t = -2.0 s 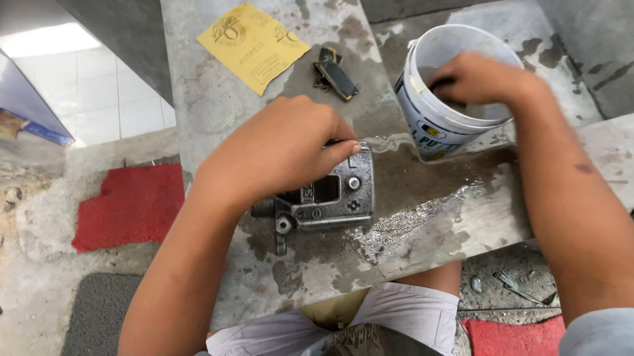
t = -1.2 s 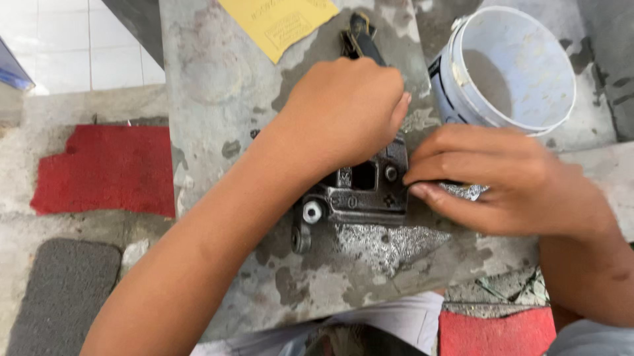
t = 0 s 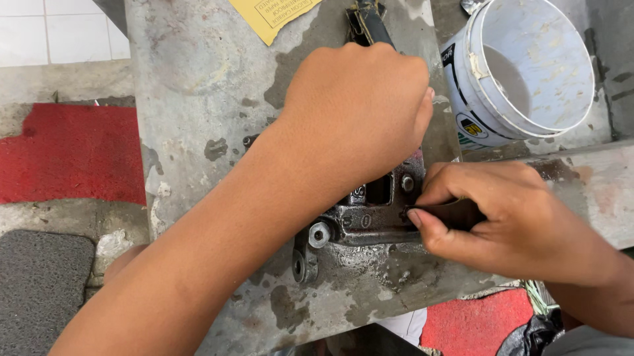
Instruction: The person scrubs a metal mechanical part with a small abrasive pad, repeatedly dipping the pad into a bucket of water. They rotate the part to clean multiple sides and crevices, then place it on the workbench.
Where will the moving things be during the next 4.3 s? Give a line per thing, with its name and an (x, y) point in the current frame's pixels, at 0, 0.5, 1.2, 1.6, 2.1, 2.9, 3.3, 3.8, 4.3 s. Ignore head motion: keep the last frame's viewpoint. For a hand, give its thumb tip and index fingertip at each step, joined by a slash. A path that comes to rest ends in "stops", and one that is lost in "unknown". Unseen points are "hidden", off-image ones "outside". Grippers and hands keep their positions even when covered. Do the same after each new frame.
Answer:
metal brake caliper: (353, 192) (352, 190) (354, 190) (352, 189) (351, 190) (352, 188) (353, 189) (363, 203) (361, 191)
small black abrasive pad: (451, 214) (454, 212) (452, 211) (449, 209) (449, 216) (448, 208) (450, 208) (491, 135) (522, 96)
left hand: (426, 94)/(396, 98) (426, 93)/(393, 102) (423, 95)/(393, 104) (426, 95)/(393, 102) (423, 94)/(386, 108) (421, 98)/(385, 110) (421, 98)/(387, 109) (486, 7)/(403, 46) (299, 253)/(329, 142)
right hand: (415, 224)/(428, 215) (408, 227)/(422, 218) (410, 228)/(424, 219) (418, 223)/(433, 214) (409, 229)/(429, 222) (415, 218)/(431, 211) (411, 222)/(427, 216) (455, 145)/(467, 140) (487, 102)/(496, 96)

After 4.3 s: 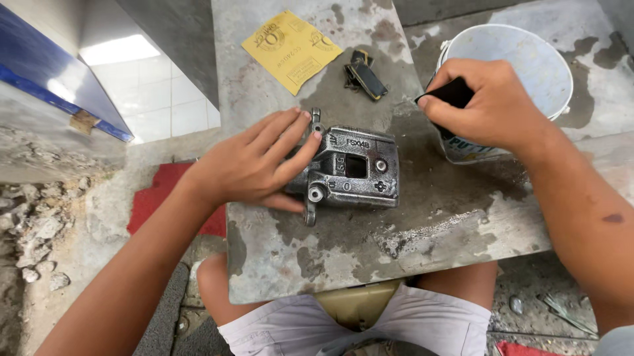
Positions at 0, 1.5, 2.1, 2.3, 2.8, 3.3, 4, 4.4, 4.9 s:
metal brake caliper: (339, 166) (334, 91) (337, 90) (339, 90) (341, 92) (346, 86) (388, 118) (397, 150) (371, 190)
small black abrasive pad: (451, 97) (403, 137) (410, 135) (412, 136) (410, 139) (512, 43) (488, 84) (480, 98) (477, 101)
left hand: (305, 209)/(311, 135) outside/(292, 61) outside/(303, 46) outside/(304, 48) outside/(304, 53) (339, 23)/(330, 17) (409, 90)/(343, 100) (404, 177)/(370, 129) (351, 241)/(332, 194)
right hand: (426, 104)/(436, 100) (396, 143)/(376, 69) (402, 138)/(372, 73) (403, 135)/(374, 72) (403, 136)/(378, 82) (499, 41)/(494, 37) (484, 123)/(467, 119) (477, 116)/(466, 108) (477, 119)/(462, 111)

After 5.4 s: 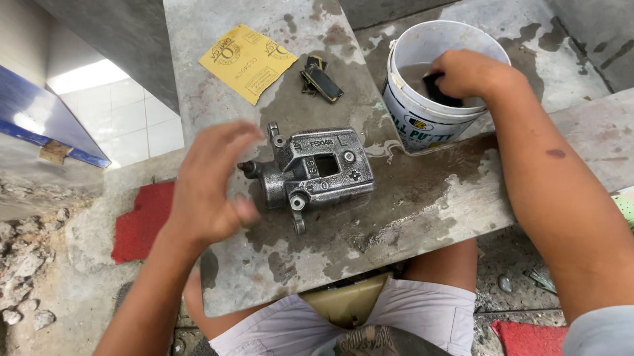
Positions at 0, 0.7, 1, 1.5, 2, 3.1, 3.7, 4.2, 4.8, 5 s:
metal brake caliper: (312, 170) (314, 169) (315, 170) (321, 181) (327, 185) (331, 196) (335, 199) (335, 201) stops
small black abrasive pad: (441, 91) (439, 89) (437, 63) (398, 80) (376, 140) (370, 161) (365, 159) (371, 161) (369, 155) (371, 156)
left hand: (265, 189)/(254, 138) (316, 129)/(280, 141) (320, 131)/(275, 105) (350, 134)/(342, 128) (318, 136)/(312, 140) (320, 147)/(311, 143) (322, 150)/(311, 145) (320, 151)/(311, 144) stops
right hand: (439, 85)/(429, 76) (439, 89)/(429, 81) (431, 58)/(432, 45) (378, 90)/(387, 79) (358, 158)/(358, 148) (350, 177)/(358, 166) (351, 171)/(358, 161) (355, 176)/(363, 166) (353, 170)/(361, 165) (356, 170)/(363, 166)

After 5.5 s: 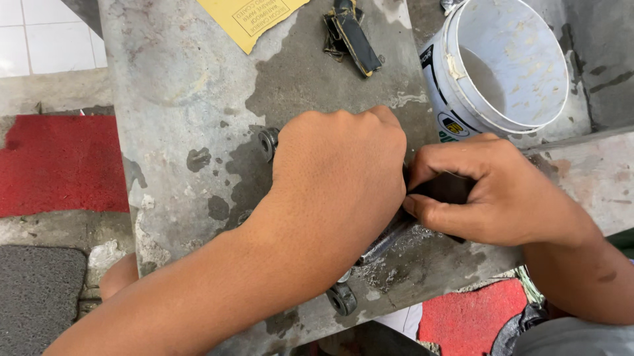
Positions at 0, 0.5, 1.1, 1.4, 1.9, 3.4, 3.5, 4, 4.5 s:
metal brake caliper: (376, 242) (377, 244) (378, 243) (378, 242) (382, 238) (338, 208) stops
small black abrasive pad: (444, 189) (444, 198) (443, 197) (444, 200) (450, 204) (438, 194) (441, 198) stops
left hand: (378, 172)/(360, 159) (375, 174)/(362, 160) (376, 176)/(361, 162) (375, 175)/(363, 163) (366, 171)/(355, 155) (404, 44)/(352, 126) (398, 40)/(363, 122) (386, 135)/(386, 140) (386, 134)/(390, 133)
right hand: (413, 204)/(427, 201) (411, 211)/(430, 204) (412, 205)/(427, 197) (419, 212)/(428, 203) (412, 218)/(425, 211) (411, 213)/(425, 204) (419, 219)/(435, 208) (411, 220)/(434, 208) (416, 218)/(438, 206)

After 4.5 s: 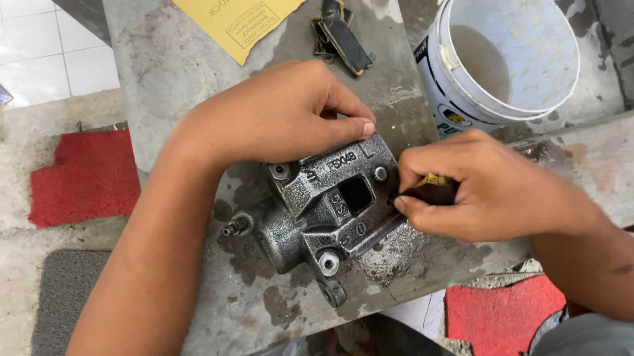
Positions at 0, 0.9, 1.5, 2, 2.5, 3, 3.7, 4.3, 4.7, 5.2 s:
small black abrasive pad: (431, 190) (431, 189) (431, 190) (432, 186) (497, 64) (481, 68) (434, 183) (438, 178) (439, 180) (449, 189)
left hand: (366, 132)/(373, 131) (361, 134)/(363, 128) (365, 132)/(364, 126) (365, 132)/(364, 124) (372, 129)/(343, 130) (370, 129)/(338, 124) (368, 126)/(336, 122) (370, 125)/(336, 125) (368, 126)/(330, 127) (369, 125)/(331, 124)
right hand: (404, 212)/(425, 200) (393, 217)/(414, 204) (398, 208)/(420, 198) (411, 210)/(429, 198) (480, 74)/(480, 64) (471, 75)/(458, 67) (408, 205)/(413, 188) (405, 204)/(408, 187) (401, 198)/(410, 185) (410, 211)/(423, 198)

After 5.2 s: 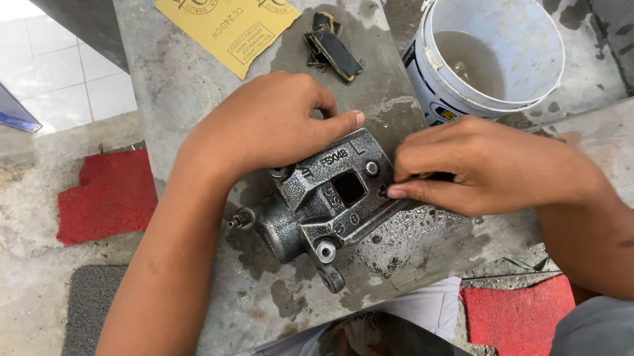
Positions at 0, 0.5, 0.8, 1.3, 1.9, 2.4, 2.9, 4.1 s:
metal brake caliper: (321, 196) (321, 196) (323, 195) (325, 201) (322, 200) (315, 204) (315, 205) (313, 214)
small black abrasive pad: (434, 177) (438, 173) (494, 49) (469, 73) (370, 136) (359, 159) (349, 180) (315, 198)
left hand: (356, 123)/(324, 126) (358, 123)/(327, 127) (353, 83)/(317, 124) outside/(325, 107) (351, 129)/(374, 122) (359, 79)/(359, 95) (343, 77)/(324, 96) (330, 72)/(316, 88)
right hand: (399, 199)/(411, 187) (410, 191)/(412, 178) (486, 39)/(489, 29) (467, 87)/(450, 74) (371, 136)/(350, 112) (358, 171)/(327, 158) (357, 194)/(325, 164) (326, 192)/(308, 174)

